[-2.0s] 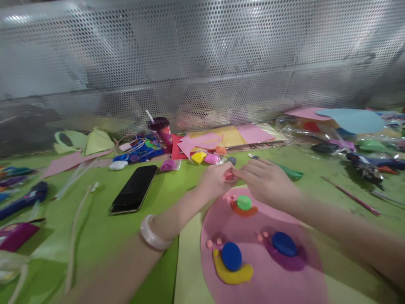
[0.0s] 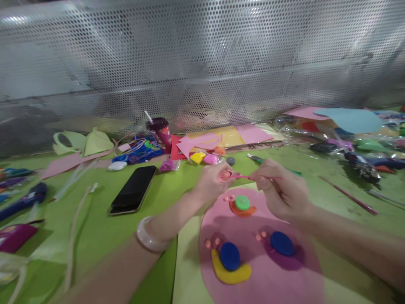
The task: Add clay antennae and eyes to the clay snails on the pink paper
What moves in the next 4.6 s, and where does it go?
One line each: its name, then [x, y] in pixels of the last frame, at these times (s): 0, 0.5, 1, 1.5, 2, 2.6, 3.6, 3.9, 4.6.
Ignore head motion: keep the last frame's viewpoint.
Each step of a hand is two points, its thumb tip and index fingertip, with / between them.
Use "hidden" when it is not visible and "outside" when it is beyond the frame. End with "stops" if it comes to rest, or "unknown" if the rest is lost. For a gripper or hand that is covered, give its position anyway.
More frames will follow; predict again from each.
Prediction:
pink plastic sculpting tool: [248, 177] [248, 180] [245, 187] [250, 180] [248, 186] [253, 180] [256, 181] [252, 180] [261, 189]
small plastic bag of peach clay: [225, 176] [230, 179] [230, 184] [231, 181] [233, 185] [230, 178] [235, 184] stops
left hand: [237, 175]/[231, 177] [241, 180]/[234, 182] [238, 185]/[232, 187] [243, 181]/[238, 182] [239, 185]/[239, 188] [243, 178]/[238, 181] [245, 183]/[239, 189] [245, 180]/[240, 186] [243, 185]/[240, 190]
right hand: [260, 179]/[253, 184] [251, 179]/[242, 184] [240, 181]/[235, 189] [261, 183]/[252, 188] [240, 179]/[235, 187] [265, 178]/[257, 187] [259, 177]/[253, 186] [255, 173]/[253, 183] [255, 183]/[250, 193]

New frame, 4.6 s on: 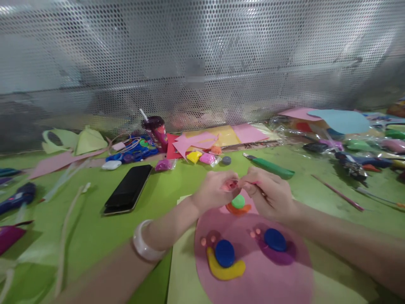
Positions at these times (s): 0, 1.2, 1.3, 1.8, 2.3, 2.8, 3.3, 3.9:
pink plastic sculpting tool: [254, 187] [251, 194] [254, 193] [253, 188] [246, 194] [254, 193] [254, 152] [251, 147]
small plastic bag of peach clay: [231, 185] [229, 185] [230, 185] [227, 185] [227, 185] [228, 186] [222, 173] [233, 172]
left hand: [238, 184]/[235, 188] [239, 185]/[236, 186] [242, 186]/[236, 186] [240, 185]/[236, 186] [237, 187]/[236, 187] [239, 188]/[237, 191] [240, 173]/[232, 166] [228, 162]/[229, 163]
right hand: [249, 182]/[244, 192] [242, 189]/[238, 199] [248, 190]/[243, 201] [248, 185]/[246, 199] [238, 189]/[240, 203] [245, 190]/[240, 200] [268, 156]/[252, 156] [244, 161]/[245, 161]

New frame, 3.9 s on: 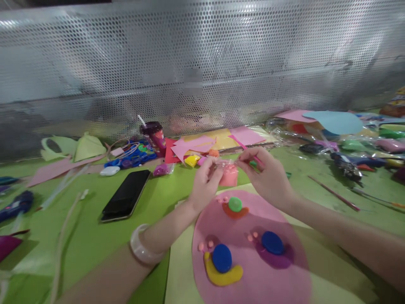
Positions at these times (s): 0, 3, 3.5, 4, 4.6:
pink plastic sculpting tool: [246, 149] [237, 172] [236, 167] [234, 158] [241, 158]
small plastic bag of peach clay: [228, 175] [274, 151] stops
small dark purple clay piece: hidden [219, 180] [219, 180] [224, 175] [224, 170]
right hand: [239, 163]/[241, 164] [233, 178]/[228, 173] [233, 174]/[229, 172] [233, 171]/[231, 172] [231, 168]/[237, 165]

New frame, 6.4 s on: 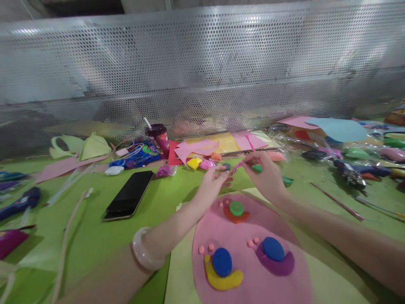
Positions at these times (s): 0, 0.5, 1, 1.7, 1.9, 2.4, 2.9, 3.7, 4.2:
pink plastic sculpting tool: [252, 147] [239, 155] [246, 151] [244, 168] [245, 166] [250, 148] [237, 160] [238, 164] [252, 156]
small dark purple clay piece: [232, 173] [231, 172] [232, 169] [232, 176] [236, 177] [234, 170] [230, 174] [233, 174] [237, 167]
left hand: [231, 170]/[226, 167] [235, 172]/[234, 173] [234, 172]/[233, 172] [236, 180]/[235, 184] [237, 180]/[236, 184] [236, 177]/[235, 179] [233, 174]/[237, 176] [235, 172]/[234, 174] [233, 172]/[232, 173]
right hand: [244, 162]/[247, 160] [236, 172]/[234, 171] [240, 167]/[240, 164] [233, 174]/[235, 167] [235, 171]/[238, 166] [242, 163]/[247, 159] [235, 174]/[233, 170] [233, 176]/[231, 173] [245, 161]/[245, 163]

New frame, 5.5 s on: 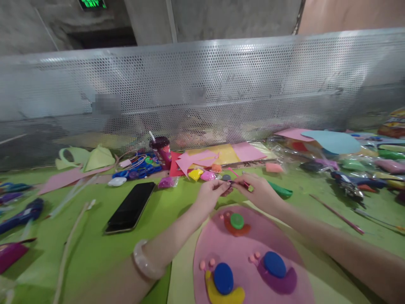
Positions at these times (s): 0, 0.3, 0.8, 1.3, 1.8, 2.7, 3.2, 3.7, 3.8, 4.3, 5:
pink plastic sculpting tool: [240, 180] [249, 169] [245, 172] [240, 168] [237, 173] [251, 166] [237, 173] [240, 178] [239, 177] [241, 186] [243, 173]
small dark purple clay piece: [232, 183] [234, 179] [235, 183] [233, 181] [233, 183] [238, 174] [231, 182] [234, 185] [232, 184] [233, 188] [236, 185]
left hand: [234, 183]/[231, 187] [232, 182]/[231, 186] [231, 179]/[235, 184] [232, 182]/[234, 185] [232, 184]/[233, 184] [230, 180]/[232, 183] [230, 180]/[234, 185] [233, 186]/[236, 191] [233, 186]/[237, 192] [233, 186]/[237, 191] [237, 185]/[240, 190]
right hand: [236, 183]/[234, 187] [243, 172]/[244, 175] [237, 177]/[239, 180] [233, 185]/[233, 180] [234, 188]/[231, 182] [246, 171]/[248, 174] [235, 187]/[234, 183] [233, 188]/[231, 184] [234, 188]/[230, 182] [236, 190]/[233, 190] [240, 177]/[243, 181]

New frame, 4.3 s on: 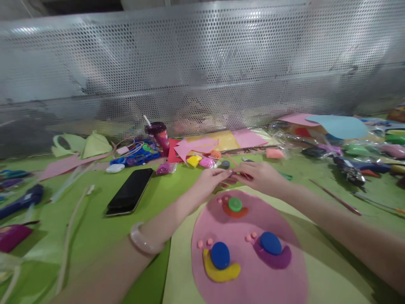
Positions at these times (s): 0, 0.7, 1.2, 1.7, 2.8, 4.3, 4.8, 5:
pink plastic sculpting tool: [240, 171] [244, 158] [241, 159] [239, 166] [254, 147] [240, 161] [242, 169] [242, 169]
small dark purple clay piece: [232, 173] [235, 170] [231, 168] [229, 170] [240, 164] [234, 168] [231, 173] [231, 174]
left hand: [233, 171]/[236, 176] [237, 170]/[240, 175] [235, 169]/[237, 171] [232, 172]/[232, 165] [236, 172]/[237, 176] [231, 162]/[234, 171] [235, 173]/[234, 176] [234, 174]/[232, 176]
right hand: [236, 175]/[232, 175] [240, 162]/[243, 166] [233, 171]/[235, 167] [232, 174]/[231, 174] [248, 156]/[251, 158] [234, 172]/[233, 168] [233, 176]/[231, 174] [232, 176]/[230, 178]

